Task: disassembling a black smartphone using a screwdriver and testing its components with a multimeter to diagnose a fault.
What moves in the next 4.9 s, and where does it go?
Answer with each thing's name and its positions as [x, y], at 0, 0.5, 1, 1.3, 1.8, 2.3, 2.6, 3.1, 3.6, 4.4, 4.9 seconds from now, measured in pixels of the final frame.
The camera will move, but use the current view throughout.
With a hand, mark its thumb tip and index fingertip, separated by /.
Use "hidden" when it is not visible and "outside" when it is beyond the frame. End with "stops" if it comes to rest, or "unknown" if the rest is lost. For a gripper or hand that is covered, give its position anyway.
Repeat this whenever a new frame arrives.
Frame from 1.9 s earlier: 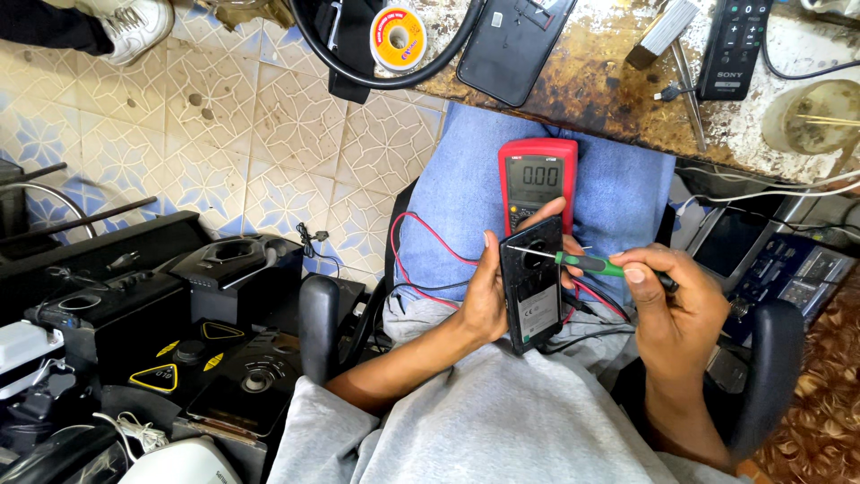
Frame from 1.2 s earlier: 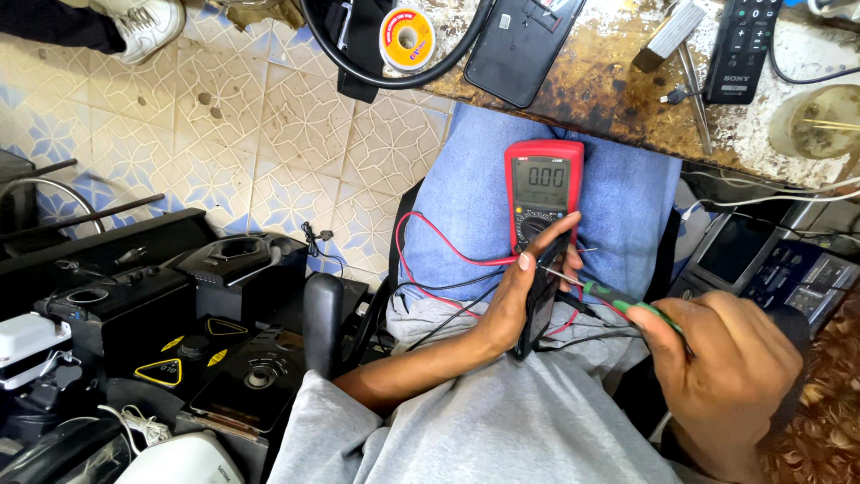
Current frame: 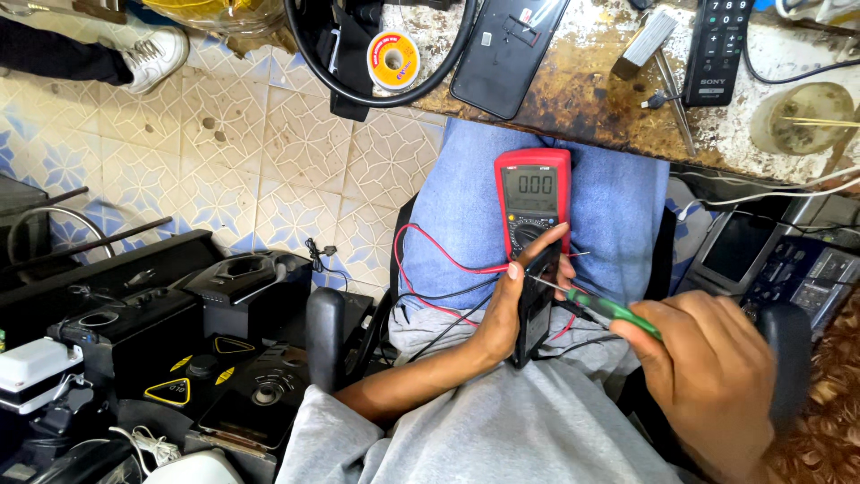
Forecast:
black smartphone with exposed battery: [536, 304] [540, 306] [543, 298] [538, 286] [522, 269] [516, 260] [514, 256] [503, 197] [502, 177] [506, 166] [508, 174]
green and black screwdriver: [599, 307] [602, 308] [585, 289] [631, 253] [591, 96] [563, 74] [571, 78] [590, 100] [589, 101] [603, 96] [617, 118]
left hand: [513, 266]/[562, 230] [514, 268]/[567, 231] [499, 251]/[570, 221] [480, 224]/[561, 194] [496, 230]/[556, 200] [489, 224]/[551, 194] [482, 221]/[544, 188] [425, 160]/[497, 98] [418, 133]/[497, 67] [423, 122]/[500, 59] [426, 126]/[530, 77]
right hand: [617, 329]/[636, 313] [616, 330]/[637, 302] [604, 301]/[614, 283] [660, 254]/[658, 249] [602, 109]/[606, 90] [573, 87]/[574, 65] [584, 90]/[585, 72] [623, 99]/[613, 95] [620, 100]/[609, 96] [637, 97]/[626, 96] [648, 118]/[636, 115]

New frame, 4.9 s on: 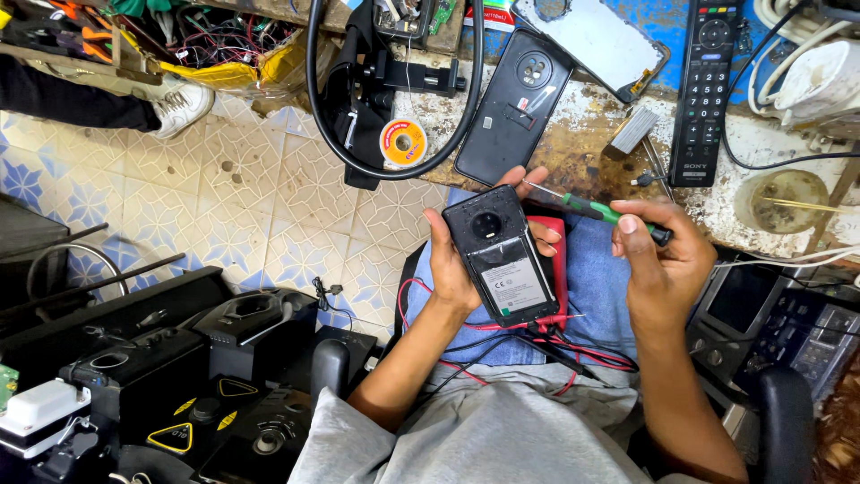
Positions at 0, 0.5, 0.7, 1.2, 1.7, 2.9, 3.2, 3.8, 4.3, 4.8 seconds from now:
black smartphone with exposed battery: [501, 257] [501, 257] [501, 258] [501, 259] [500, 260] [509, 268] [511, 271] [517, 279] [522, 282] [523, 284]
green and black screwdriver: [599, 211] [602, 212] [603, 214] [605, 220] [619, 231] [595, 277] [595, 288] [601, 288] stops
left hand: [427, 214]/[520, 171] [429, 216]/[522, 170] [431, 218]/[523, 170] [436, 220]/[527, 172] [433, 219]/[515, 168] [461, 236]/[538, 194] [464, 240]/[541, 200] [474, 245]/[548, 207] [478, 247]/[553, 211] [479, 249]/[556, 213]
right hand: [626, 214]/[616, 208] [628, 217]/[619, 211] [629, 217]/[619, 213] [625, 223]/[620, 220] [650, 236]/[642, 229] [600, 296]/[616, 282] [601, 307]/[614, 294] [594, 310]/[613, 284] [606, 304]/[626, 291] [604, 294]/[639, 305]

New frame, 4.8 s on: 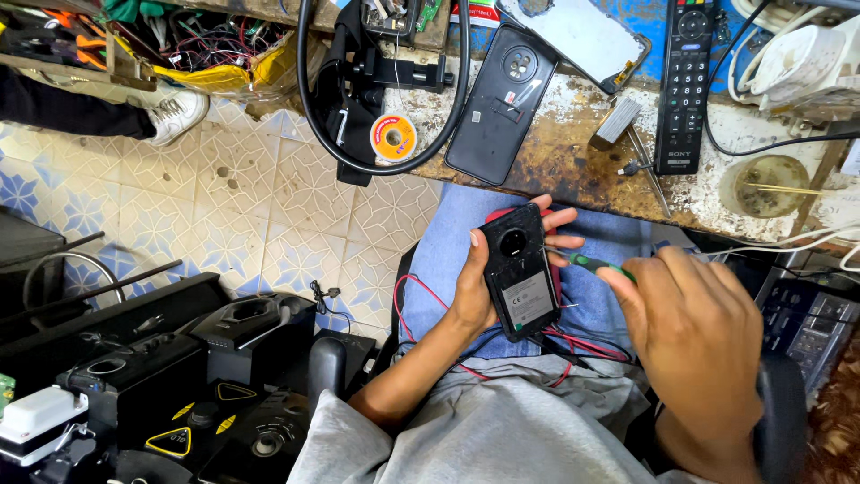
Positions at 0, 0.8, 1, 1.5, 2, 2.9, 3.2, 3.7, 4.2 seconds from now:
black smartphone with exposed battery: [519, 270] [517, 269] [513, 269] [505, 271] [510, 268] [525, 265] [530, 267] [537, 271] [539, 273]
green and black screwdriver: [599, 268] [605, 259] [592, 203] [552, 173] [575, 258] [577, 274] [580, 296] [574, 303] [574, 302]
left hand: [474, 235]/[550, 200] [462, 229]/[540, 194] [453, 230]/[528, 193] [440, 231]/[514, 194] [441, 220]/[506, 190] [522, 299]/[522, 218] [515, 278]/[534, 219] [516, 279]/[547, 229] [518, 279]/[551, 229]
right hand: [598, 276]/[633, 286] [601, 257]/[621, 256] [607, 206]/[610, 204] [566, 173]/[563, 167] [606, 265]/[590, 248] [616, 290]/[604, 274] [614, 316]/[611, 304] [604, 324]/[602, 313] [602, 324]/[600, 314]

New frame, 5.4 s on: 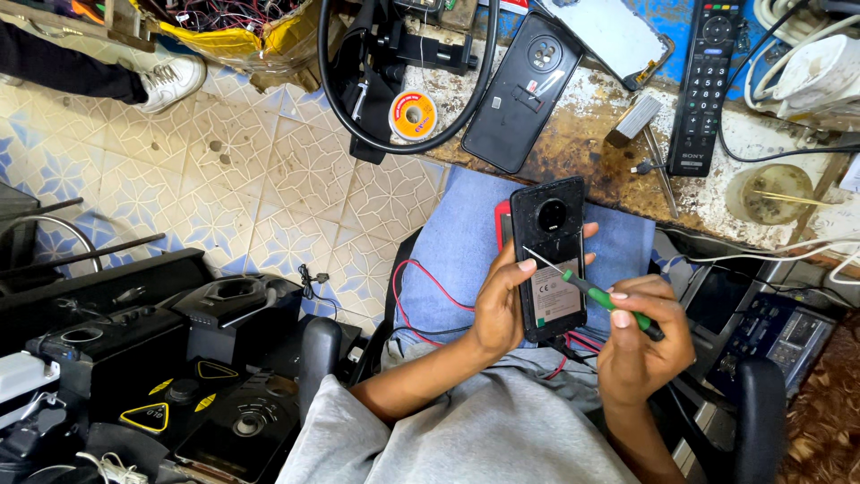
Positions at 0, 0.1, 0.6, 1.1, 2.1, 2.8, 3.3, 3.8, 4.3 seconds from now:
green and black screwdriver: [591, 292] [595, 285] [597, 280] [603, 282] [612, 304] [618, 303] [621, 310] [622, 304] [605, 298]
left hand: [536, 263]/[558, 214] [536, 264]/[561, 216] [537, 267]/[563, 222] [541, 269]/[567, 222] [552, 285]/[549, 223] [552, 289]/[551, 228] [564, 295]/[558, 231] [565, 293]/[560, 229] [557, 273]/[562, 227]
right hand: [623, 312]/[622, 303] [627, 304]/[624, 296] [629, 293]/[625, 286] [637, 293]/[632, 288] [622, 329]/[644, 313] [635, 326]/[662, 301] [635, 329]/[661, 324] [624, 316]/[662, 325] [600, 314]/[620, 300]

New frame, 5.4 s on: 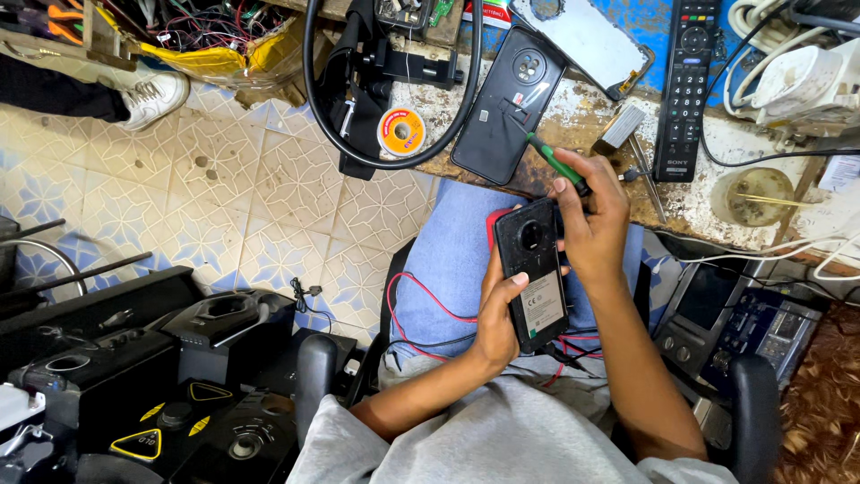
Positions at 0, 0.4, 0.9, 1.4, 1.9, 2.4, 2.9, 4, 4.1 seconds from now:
black smartphone with exposed battery: [532, 274] [527, 279] [523, 275] [525, 288] [529, 289] [529, 289] [531, 290] stops
green and black screwdriver: [551, 156] [580, 182] [642, 269] [647, 278] stops
left hand: [525, 278]/[529, 227] [516, 273]/[531, 226] [482, 250]/[563, 226] [505, 264]/[558, 218] [511, 266]/[567, 223] [513, 266]/[565, 223] [514, 269]/[566, 224] [518, 272]/[570, 226] [520, 277]/[569, 228]
right hand: [563, 176]/[555, 152] [600, 205]/[598, 186] [682, 286]/[683, 281] [685, 291]/[681, 288] stops

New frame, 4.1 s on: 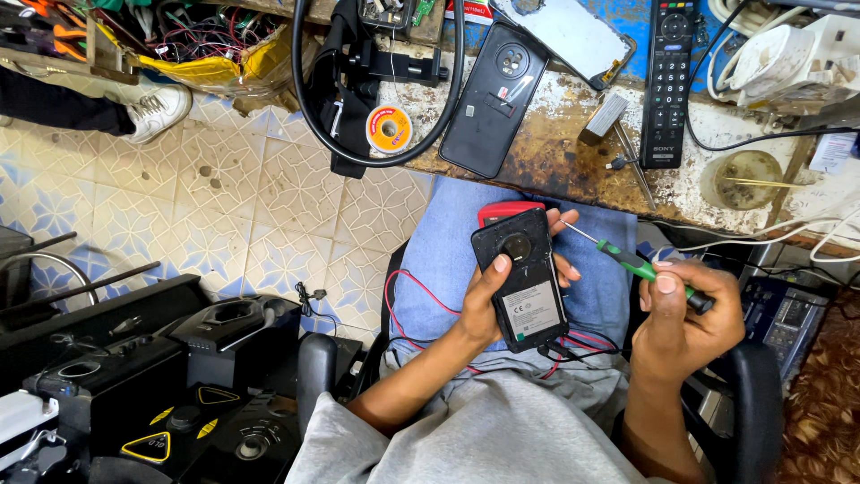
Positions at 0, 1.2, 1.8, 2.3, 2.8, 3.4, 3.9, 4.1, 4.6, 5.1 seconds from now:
black smartphone with exposed battery: [521, 280] [525, 282] [529, 288] [528, 287] [529, 286] [533, 288] [533, 294] [535, 299] [521, 290] [521, 296]
green and black screwdriver: [636, 265] [635, 287] [635, 296] [622, 298] [614, 299] [622, 297] [609, 303] [616, 294] [606, 291] [605, 288]
left hand: [504, 262]/[554, 214] [475, 253]/[548, 204] [474, 251]/[556, 215] [480, 256]/[557, 216] [485, 263]/[556, 213] [517, 298]/[553, 225] [520, 289]/[554, 233] [521, 291]/[556, 235] [509, 285]/[543, 228] [510, 291]/[543, 233]
right hand: [669, 276]/[669, 273] [664, 304]/[669, 299] [666, 317]/[669, 309] [650, 321]/[657, 312] [637, 319]/[643, 306] [672, 310]/[664, 319] [617, 321]/[630, 309] [630, 297]/[645, 312] [620, 317]/[637, 293] [627, 295]/[644, 308]

